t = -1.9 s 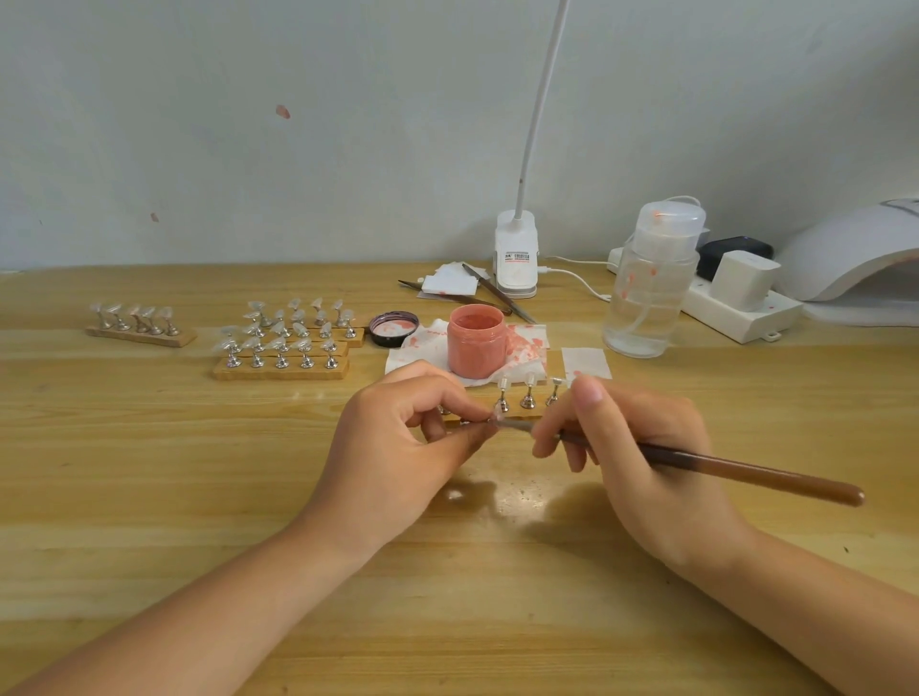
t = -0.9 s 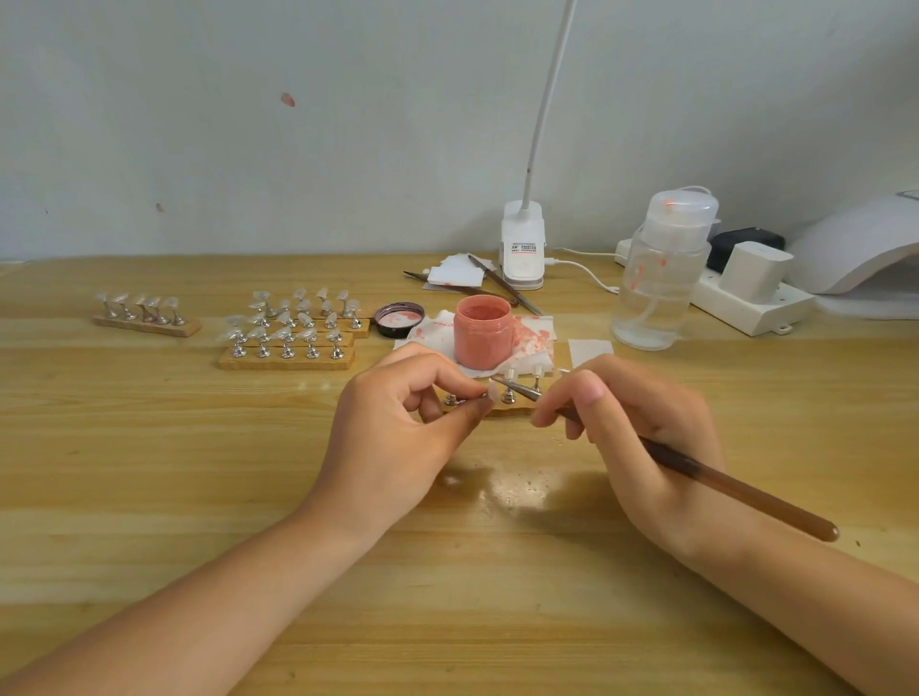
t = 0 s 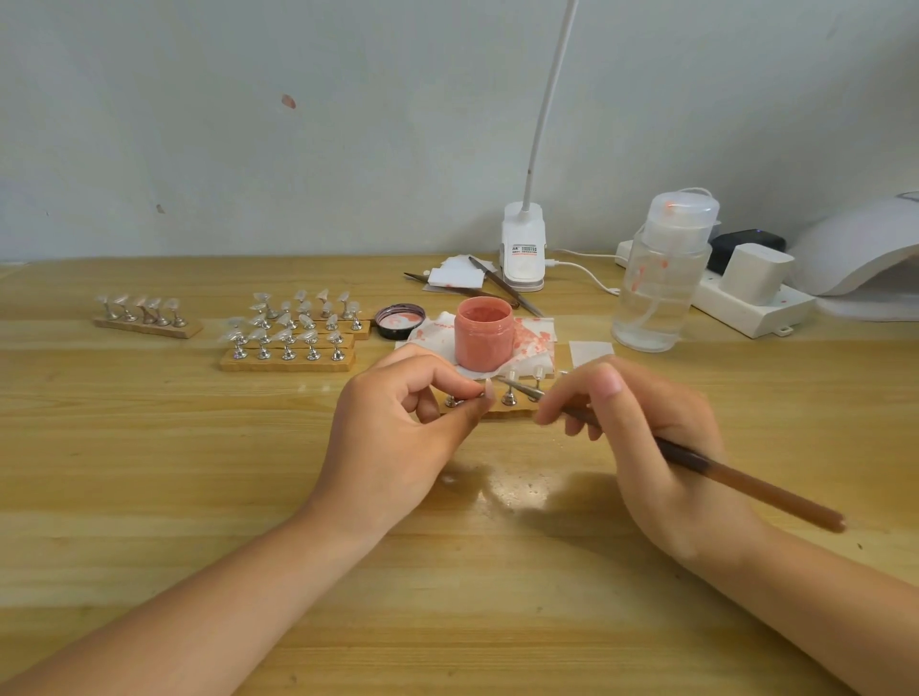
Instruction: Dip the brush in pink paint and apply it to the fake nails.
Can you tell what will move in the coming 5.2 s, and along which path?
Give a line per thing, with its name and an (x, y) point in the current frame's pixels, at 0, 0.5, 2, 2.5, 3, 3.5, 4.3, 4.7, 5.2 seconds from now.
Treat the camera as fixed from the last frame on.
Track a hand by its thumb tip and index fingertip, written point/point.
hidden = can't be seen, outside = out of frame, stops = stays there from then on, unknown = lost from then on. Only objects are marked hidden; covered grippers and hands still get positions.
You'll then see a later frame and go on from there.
brown-handled nail brush: (675, 453) (706, 446) (651, 361) (617, 382) (582, 407) (590, 398) (670, 297) (566, 236) (531, 249)
fake nail on metal stand: (487, 390) (479, 377) (488, 378) (480, 383) (466, 378) stops
fake nail on metal stand: (510, 393) (510, 393) (510, 393) (510, 393) (511, 380) (519, 358) (469, 326) stops
wooden nail stand base: (511, 405) (511, 405) (511, 405) (511, 405) (506, 396) (493, 388) stops
left hand: (497, 400)/(487, 402) (492, 389)/(483, 388) (503, 380)/(495, 383) (508, 395)/(488, 384) (508, 403)/(484, 361) (527, 383)/(507, 338) (470, 337)/(480, 316) (467, 339)/(481, 327) (470, 340)/(478, 333)
right hand: (593, 365)/(535, 420) (614, 359)/(554, 425) (613, 289)/(565, 326) (530, 331)/(530, 349) (497, 385)/(513, 363) (505, 367)/(520, 341) (601, 249)/(554, 260) (492, 225)/(531, 257) (458, 257)/(509, 278)

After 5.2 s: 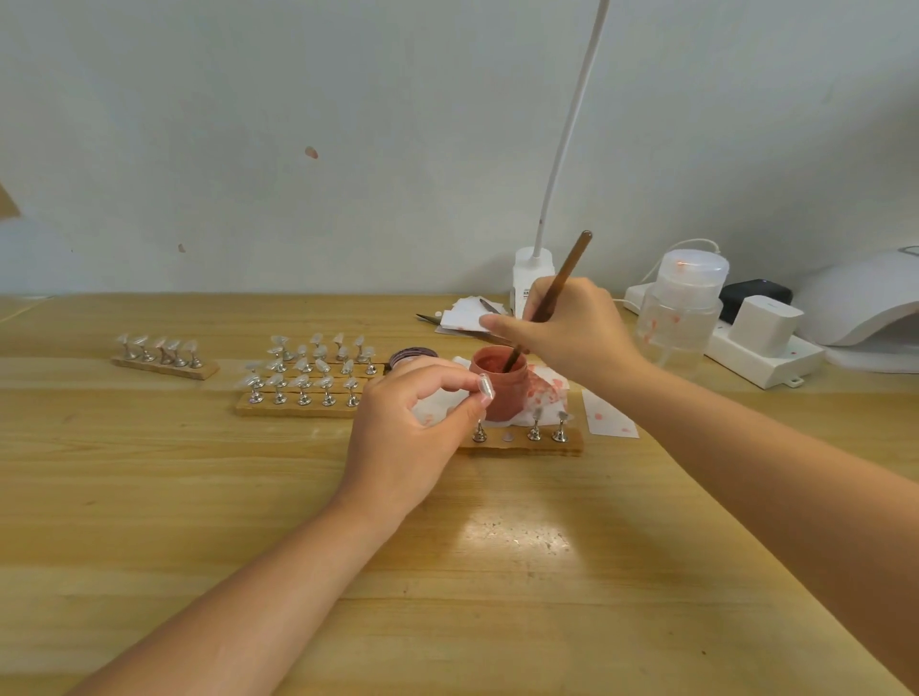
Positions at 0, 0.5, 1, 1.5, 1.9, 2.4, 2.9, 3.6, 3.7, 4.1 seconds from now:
brown-handled nail brush: (546, 304) (607, 293) (669, 335) (650, 475) (655, 488) (665, 484) (677, 475) (547, 297) (533, 302) (564, 284)
left hand: (486, 394)/(496, 390) (489, 395)/(497, 390) (492, 400)/(505, 385) (491, 402)/(494, 368) (489, 402)/(498, 373) (495, 400)/(502, 377) (493, 400)/(504, 375) (495, 391)/(501, 374) (495, 394)/(502, 380) (493, 393)/(499, 371)
right hand: (475, 310)/(524, 331) (543, 276)/(575, 311) (600, 284)/(569, 311) (586, 380)/(523, 415) (583, 389)/(526, 421) (590, 387)/(530, 425) (584, 389)/(535, 433) (484, 274)/(546, 325) (470, 288)/(531, 333) (510, 250)/(543, 316)

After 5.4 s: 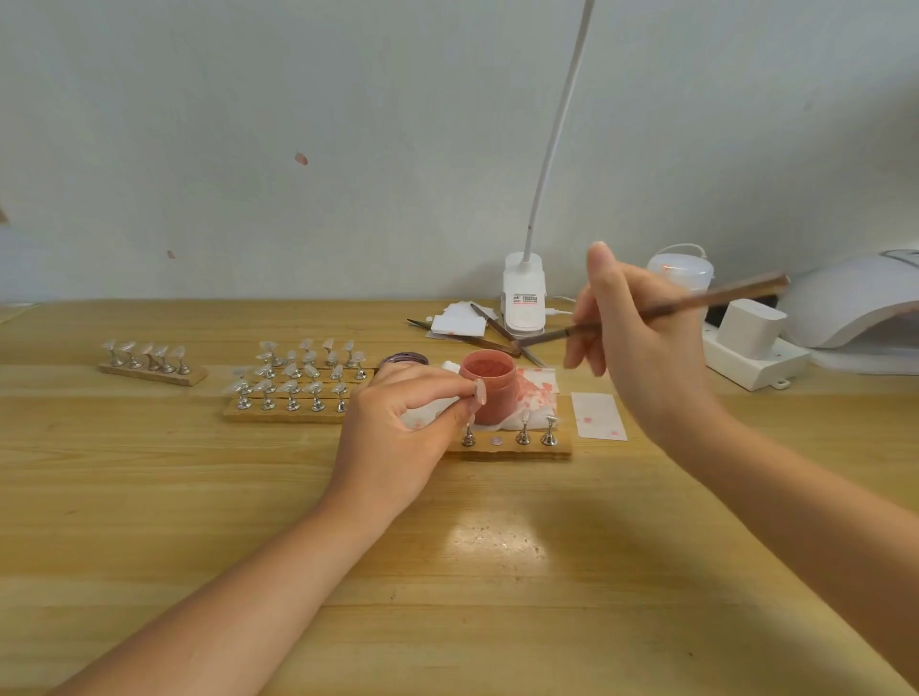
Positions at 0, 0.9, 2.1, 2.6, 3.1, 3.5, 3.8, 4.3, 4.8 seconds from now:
brown-handled nail brush: (650, 311) (649, 478) (621, 474) (620, 476) (621, 482) (648, 484) (650, 486) (658, 462) (619, 478)
right hand: (597, 244)/(570, 322) (583, 382)/(515, 428) (553, 393)/(504, 419) (554, 394)/(506, 418) (553, 397)/(508, 417) (576, 389)/(519, 432) (581, 387)/(519, 427) (603, 376)/(542, 416) (555, 395)/(509, 414)

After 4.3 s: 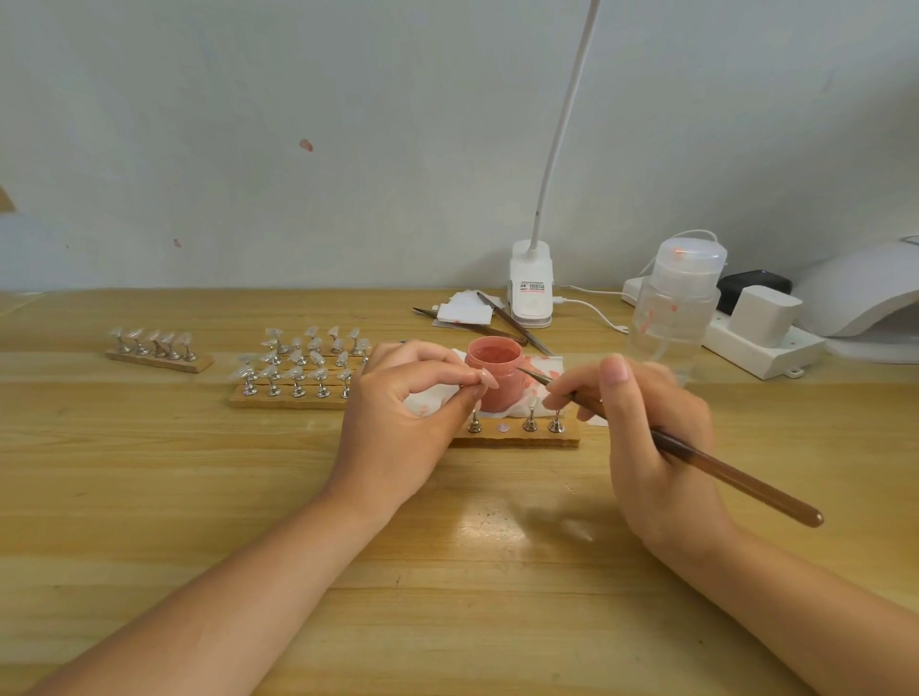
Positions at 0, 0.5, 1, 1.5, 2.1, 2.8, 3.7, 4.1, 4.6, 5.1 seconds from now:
brown-handled nail brush: (669, 445) (628, 462) (647, 475) (648, 468) (660, 469) (626, 465) (652, 461) (647, 455) (674, 455) (677, 455)
right hand: (613, 358)/(550, 399) (564, 377)/(516, 398) (572, 376)/(516, 426) (576, 375)/(521, 429) (582, 368)/(522, 420) (558, 377)/(509, 417) (593, 371)/(525, 403) (592, 370)/(523, 405) (613, 364)/(544, 412) (609, 365)/(541, 423)

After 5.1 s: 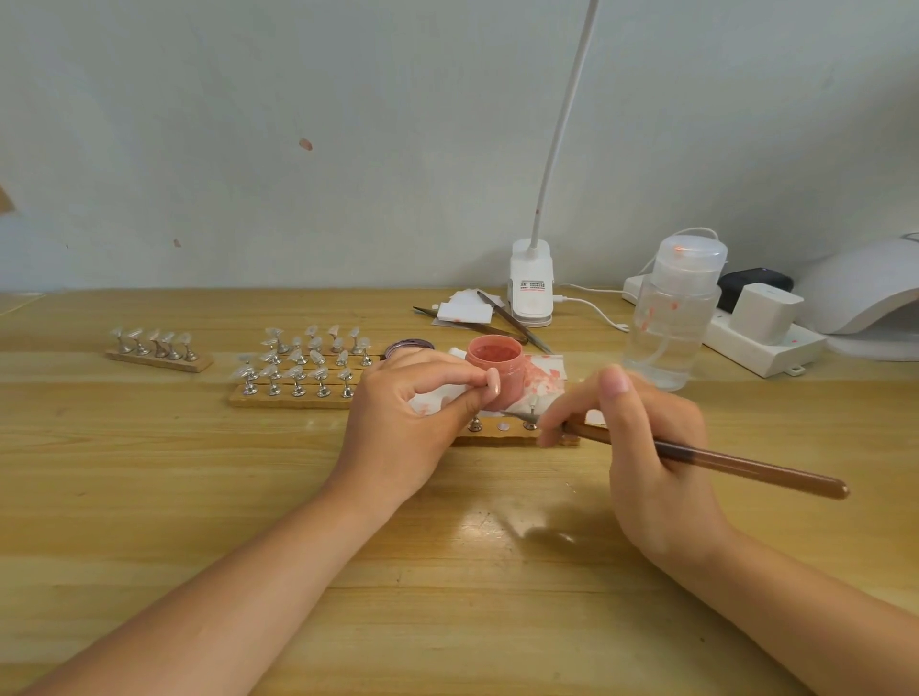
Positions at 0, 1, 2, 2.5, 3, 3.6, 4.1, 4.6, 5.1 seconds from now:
brown-handled nail brush: (678, 452) (653, 460) (657, 446) (666, 451) (651, 456) (671, 452) (595, 417) (586, 420) (583, 418)
fake nail on metal stand: (492, 382) (496, 386) (494, 384) (490, 389) (490, 387) (488, 379) (499, 387) (509, 393) (514, 396)
left hand: (501, 386)/(503, 370) (500, 387)/(503, 355) (496, 389)/(500, 362) (493, 391)/(493, 384) (489, 388)/(492, 378) (497, 387)/(498, 377) (514, 395)/(517, 379) (520, 408)/(530, 386) (513, 443)/(469, 378)
right hand: (609, 363)/(542, 421) (590, 366)/(527, 416) (602, 358)/(533, 401) (611, 358)/(545, 397) (593, 366)/(527, 413) (615, 360)/(539, 395) (491, 409)/(525, 370) (488, 404)/(519, 372) (496, 407)/(517, 391)

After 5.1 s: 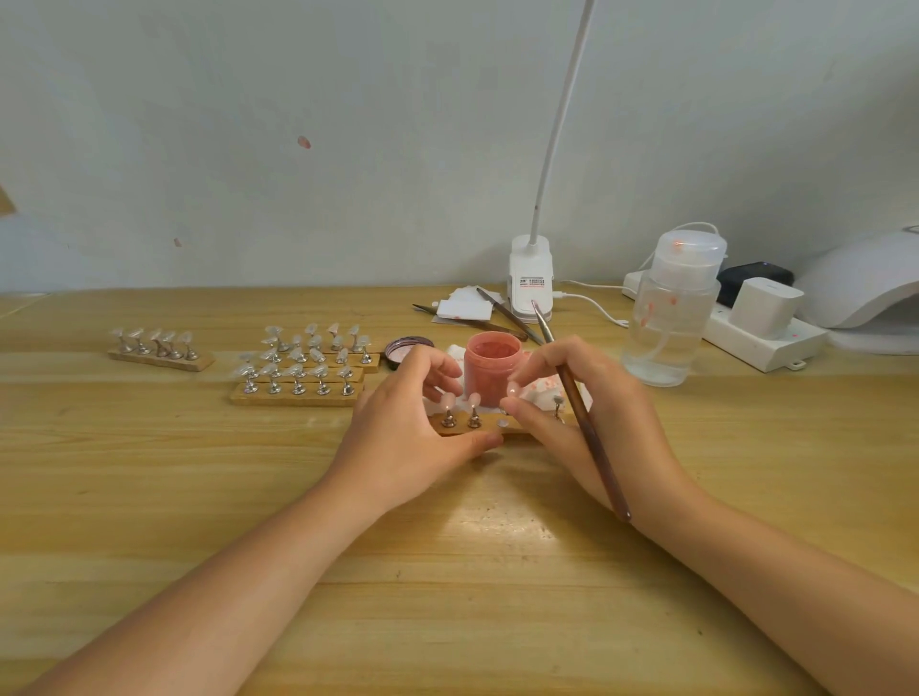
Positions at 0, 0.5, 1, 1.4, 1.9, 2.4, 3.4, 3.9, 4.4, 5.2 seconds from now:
brown-handled nail brush: (582, 413) (566, 418) (567, 414) (587, 414) (585, 423) (596, 420) (569, 273) (527, 283) (587, 267) (646, 285)
fake nail on metal stand: (513, 392) (503, 408) stops
fake nail on metal stand: (530, 412) (530, 412) (530, 412) (530, 412) (527, 405) (522, 389) (483, 364) stops
left hand: (512, 439)/(467, 374) (493, 439)/(462, 392) (495, 436)/(462, 391) (493, 433)/(460, 388) (500, 430)/(480, 373) (527, 405)/(528, 393) (480, 379)/(493, 363) stops
right hand: (495, 404)/(516, 388) (489, 409)/(509, 394) (486, 416)/(507, 389) (511, 408)/(530, 387) (512, 410)/(525, 393) (509, 404)/(529, 371) (514, 253)/(535, 300) (461, 287)/(514, 310) (535, 245)/(567, 284) (593, 236)/(576, 273)

